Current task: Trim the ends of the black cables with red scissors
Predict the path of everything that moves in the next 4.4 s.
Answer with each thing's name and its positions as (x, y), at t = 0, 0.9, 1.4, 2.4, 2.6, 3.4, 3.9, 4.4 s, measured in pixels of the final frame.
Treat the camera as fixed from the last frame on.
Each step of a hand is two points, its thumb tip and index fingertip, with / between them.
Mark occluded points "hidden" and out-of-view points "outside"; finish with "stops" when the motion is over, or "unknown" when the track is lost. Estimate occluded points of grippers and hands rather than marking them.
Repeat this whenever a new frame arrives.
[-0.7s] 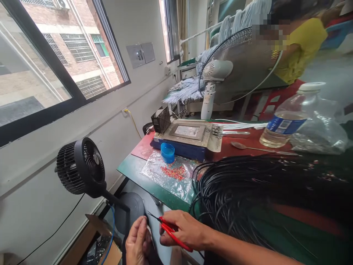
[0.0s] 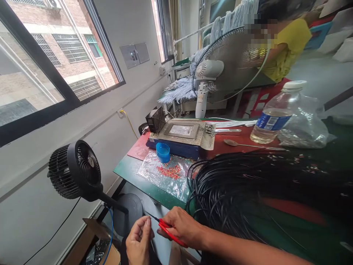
red scissors: (167, 228) (169, 216) (170, 218) (169, 217) (167, 216) stops
single black cable: (151, 243) (159, 246) stops
left hand: (148, 221)/(147, 217) (157, 227)/(159, 224) (158, 228)/(160, 227) (156, 223)/(157, 221) (157, 223)/(157, 220) (156, 226)/(157, 221) (157, 225)/(159, 224) (157, 225)/(156, 220)
right hand: (160, 229)/(174, 233) (159, 220)/(167, 233) (159, 221)/(168, 234) (158, 217)/(164, 231) (159, 224)/(168, 232) (159, 216)/(166, 227) (158, 216)/(166, 227) (157, 220)/(166, 227)

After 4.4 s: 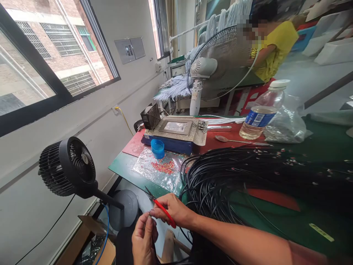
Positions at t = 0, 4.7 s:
red scissors: (160, 207) (174, 116)
single black cable: (152, 237) (181, 148)
left hand: (151, 217)/(150, 213) (142, 172)/(151, 165)
right hand: (151, 213)/(159, 219) (169, 117)/(176, 119)

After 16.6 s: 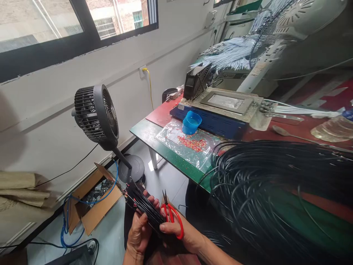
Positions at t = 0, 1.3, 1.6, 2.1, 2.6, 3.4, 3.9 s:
red scissors: (171, 215) (190, 174) (187, 178) (192, 172) (180, 185) (185, 177) (189, 173)
bundle of black cables: (148, 209) (140, 192) (157, 178) (155, 174) (151, 174) (145, 173) (154, 171)
left hand: (145, 213)/(143, 196) (162, 197)/(152, 193) (178, 192)/(168, 186) (176, 183)/(174, 184) unknown
right hand: (162, 229)/(157, 213) (179, 181)/(180, 181) (180, 190)/(179, 187) (181, 176)/(182, 182) (171, 191)/(180, 189) (173, 176)/(183, 185) (180, 173)/(183, 184)

